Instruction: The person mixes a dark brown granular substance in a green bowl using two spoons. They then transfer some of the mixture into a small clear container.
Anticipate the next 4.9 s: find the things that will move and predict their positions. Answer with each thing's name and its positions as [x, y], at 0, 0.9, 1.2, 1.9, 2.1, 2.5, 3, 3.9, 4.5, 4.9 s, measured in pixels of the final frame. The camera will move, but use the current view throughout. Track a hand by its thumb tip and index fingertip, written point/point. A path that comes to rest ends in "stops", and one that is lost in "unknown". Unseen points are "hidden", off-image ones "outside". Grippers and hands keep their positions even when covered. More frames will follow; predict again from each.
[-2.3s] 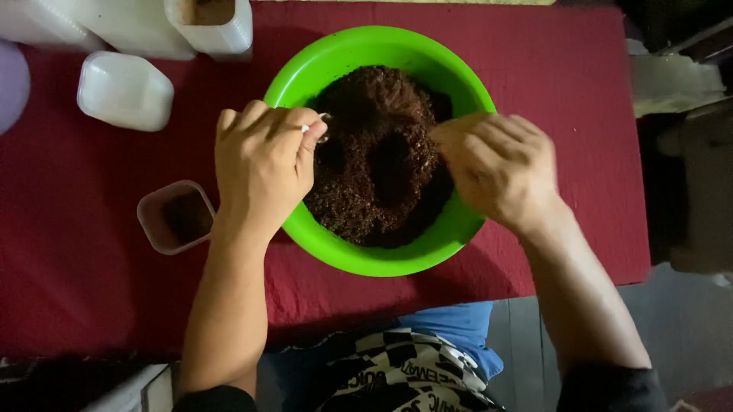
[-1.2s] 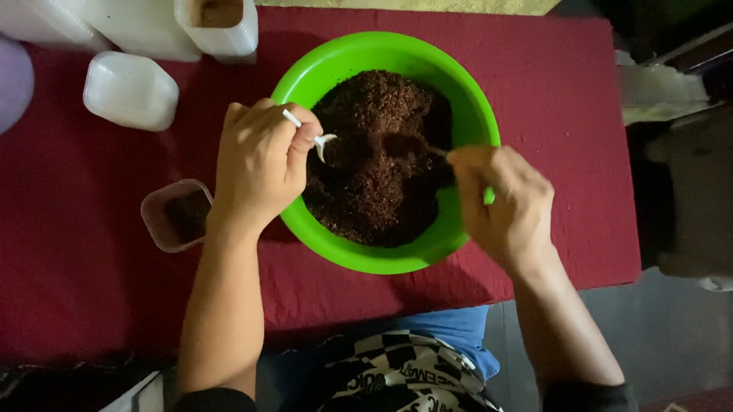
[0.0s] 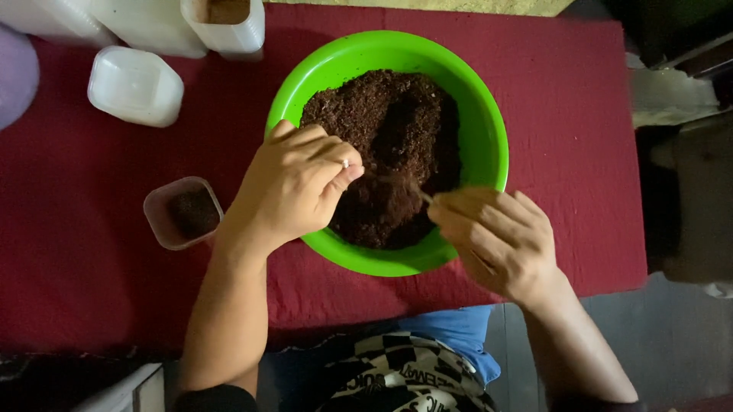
white plastic spoon: [346, 165] [318, 127] [313, 149] [334, 144] [321, 133] [347, 168] [299, 128] [327, 142] [306, 165] [332, 149]
metal spoon: [427, 198] [394, 195] [439, 183] [412, 170] [441, 141] [415, 187] [431, 231] [384, 207] [449, 216] [437, 176]
left hand: [361, 166]/[346, 177] [328, 135]/[314, 140] [320, 132]/[315, 140] [342, 148]/[333, 156] [329, 126]/[318, 135] [343, 172]/[344, 177] [304, 116]/[294, 115] [333, 149]/[319, 164] [314, 146]/[301, 162] [337, 137]/[331, 149]
right hand: [446, 224]/[433, 221] [409, 206]/[406, 202] [457, 201]/[448, 199] [399, 179]/[410, 189] [425, 139]/[441, 168] [402, 190]/[412, 202] [445, 238]/[433, 235] [382, 214]/[370, 203] [465, 215]/[450, 216] [449, 178]/[431, 174]

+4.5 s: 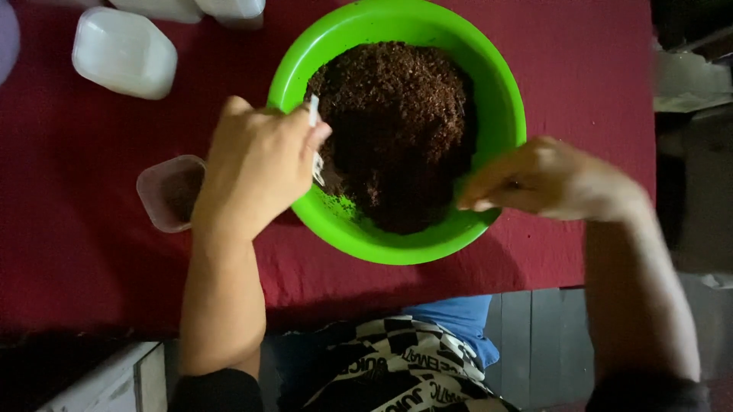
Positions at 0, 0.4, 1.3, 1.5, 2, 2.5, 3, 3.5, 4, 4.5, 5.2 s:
white plastic spoon: [315, 143] [345, 126] [330, 112] [312, 130] [330, 119] [311, 131] [324, 109] [338, 101] [320, 104] [320, 98] [323, 135]
metal spoon: [464, 201] [455, 158] [443, 148] [466, 197] [434, 158] [432, 206] [447, 148] [509, 91] [500, 90] [482, 127] [462, 160]
left hand: [323, 122]/[309, 139] [352, 112]/[343, 125] [333, 98]/[316, 117] [313, 110]/[296, 129] [336, 105]/[325, 127] [316, 114]/[305, 122] [326, 98]/[322, 108] [338, 92]/[340, 102] [325, 101]/[314, 99] [324, 107]/[324, 100] [334, 128]/[317, 138]
right hand: [481, 201]/[465, 201] [468, 161]/[450, 156] [446, 152]/[440, 143] [495, 208]/[476, 195] [462, 154]/[434, 158] [443, 216]/[427, 202] [466, 151]/[455, 141] [517, 86]/[516, 89] [532, 91]/[509, 87] [491, 136]/[481, 129] [473, 167]/[472, 165]

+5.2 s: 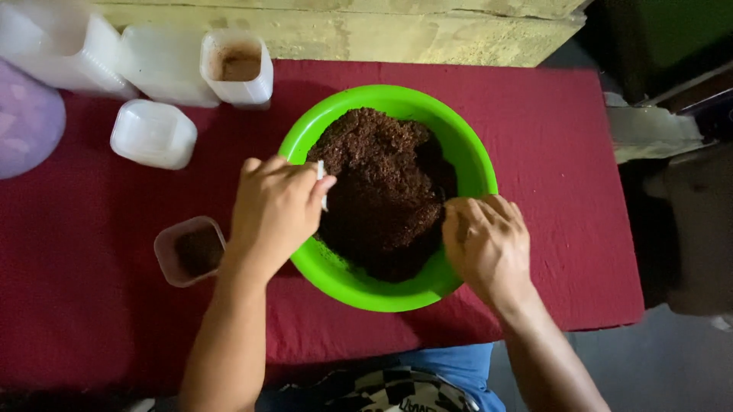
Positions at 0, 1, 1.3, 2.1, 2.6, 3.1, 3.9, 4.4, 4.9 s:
white plastic spoon: [322, 185] [314, 168] [336, 187] [335, 174] [324, 160] [314, 145] [333, 193] [308, 167] [329, 184]
metal spoon: [443, 204] [422, 184] [420, 214] [435, 189] [412, 254] [472, 152] [473, 181] [408, 213] [395, 138]
left hand: [331, 180]/[317, 188] [322, 163]/[316, 165] [342, 180]/[328, 191] [337, 167]/[335, 178] [360, 208]/[349, 216] [316, 143]/[309, 149] [339, 181]/[334, 194] [310, 159]/[303, 165] [335, 177]/[310, 198]
right hand: [453, 209]/[452, 207] [452, 202]/[436, 199] [435, 221]/[433, 224] [450, 187]/[436, 190] [429, 255]/[417, 254] [495, 148]/[478, 155] [492, 183]/[484, 200] [433, 226]/[426, 228] [394, 141]/[384, 135]

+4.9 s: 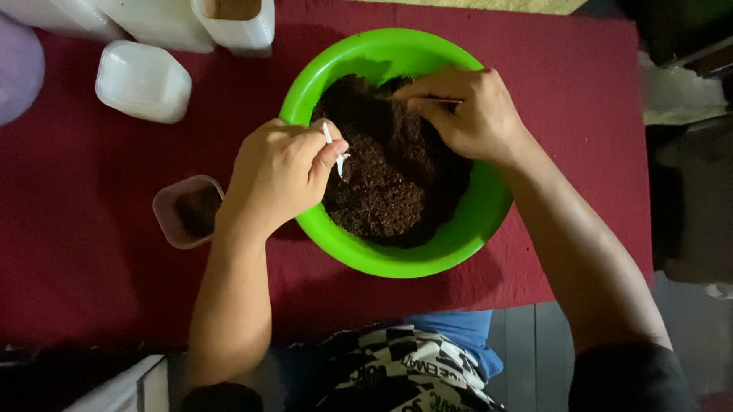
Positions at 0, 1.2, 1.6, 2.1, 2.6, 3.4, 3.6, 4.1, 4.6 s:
white plastic spoon: [334, 149] [352, 181] [350, 205] [329, 138] [328, 186] [353, 152] [323, 140] [311, 212] [313, 218]
metal spoon: [410, 97] [431, 181] [410, 242] [465, 142] [403, 181] [438, 172] [481, 151] [416, 82] [373, 151]
left hand: [342, 141]/[314, 164] [366, 179]/[360, 179] [349, 220]/[358, 213] [334, 134]/[332, 137] [326, 189]/[328, 187] [348, 150]/[356, 150] [329, 136]/[325, 140] [315, 213]/[312, 215] [316, 221]/[311, 216]
right hand: [408, 100]/[397, 93] [437, 189]/[439, 201] [435, 255]/[416, 244] [481, 152]/[478, 155] [424, 200]/[414, 201] [453, 187]/[443, 185] [493, 170]/[486, 167] [428, 81]/[426, 71] [392, 151]/[383, 143]

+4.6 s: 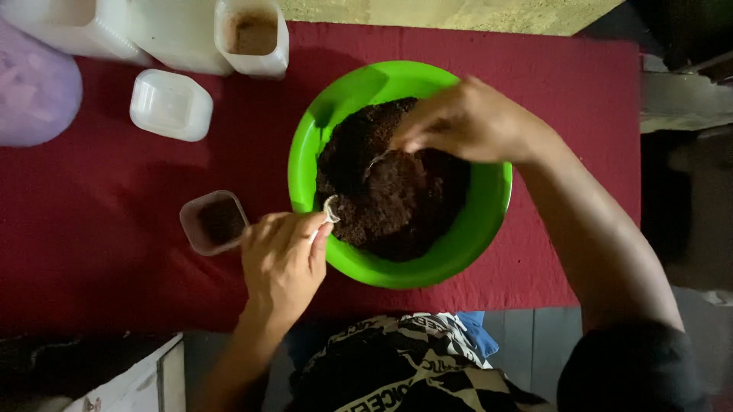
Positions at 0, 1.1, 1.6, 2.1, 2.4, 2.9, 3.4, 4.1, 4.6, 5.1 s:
white plastic spoon: [325, 220] hidden [356, 210] [328, 207] [355, 186] [317, 177] [313, 181] [358, 180] [330, 144] [319, 172]
metal spoon: [387, 153] [490, 204] [470, 195] [424, 231] [453, 192] [403, 205] [411, 203] [421, 200] [481, 128] [475, 195]
left hand: [328, 223]/[323, 218] [446, 145]/[442, 162] [346, 210]/[369, 213] [333, 212]/[333, 212] [366, 184]/[358, 191] [317, 177]/[317, 169] [312, 178]/[313, 179] [366, 182]/[364, 182] [334, 126]/[333, 135] [328, 169]/[319, 170]
right hand: [407, 154]/[398, 145] [519, 227]/[508, 228] [476, 209]/[476, 210] [450, 258]/[450, 259] [469, 212]/[463, 219] [408, 217]/[412, 220] [393, 206]/[387, 208] [440, 207]/[431, 210] [492, 140]/[484, 145] [491, 221]/[483, 225]

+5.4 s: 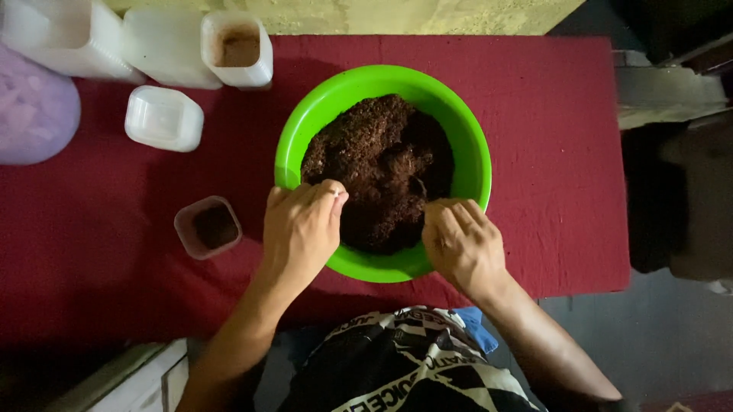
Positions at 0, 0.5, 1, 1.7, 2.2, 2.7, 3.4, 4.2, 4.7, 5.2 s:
white plastic spoon: [337, 193] [310, 195] [324, 197] [340, 200] [326, 151] [333, 219] [333, 185] [299, 155] [305, 189] [313, 196]
metal spoon: [423, 192] [416, 205] [383, 112] [406, 134] [422, 149] [405, 210] [406, 193] [439, 138] [388, 136] [336, 135]
left hand: [344, 192]/[341, 198] [320, 193]/[316, 194] [323, 125]/[322, 125] [332, 188]/[337, 194] [324, 147]/[325, 155] [330, 221]/[339, 216] [335, 190]/[333, 198] [300, 150]/[300, 156] [311, 188]/[309, 185] [312, 190]/[312, 194]
right hand: [434, 213]/[432, 219] [432, 220]/[430, 229] [396, 119]/[388, 110] [405, 199]/[401, 204] [430, 153]/[432, 161] [430, 212]/[415, 218] [420, 212]/[417, 219] [447, 147]/[456, 159] [395, 142]/[387, 136] [332, 123]/[324, 128]

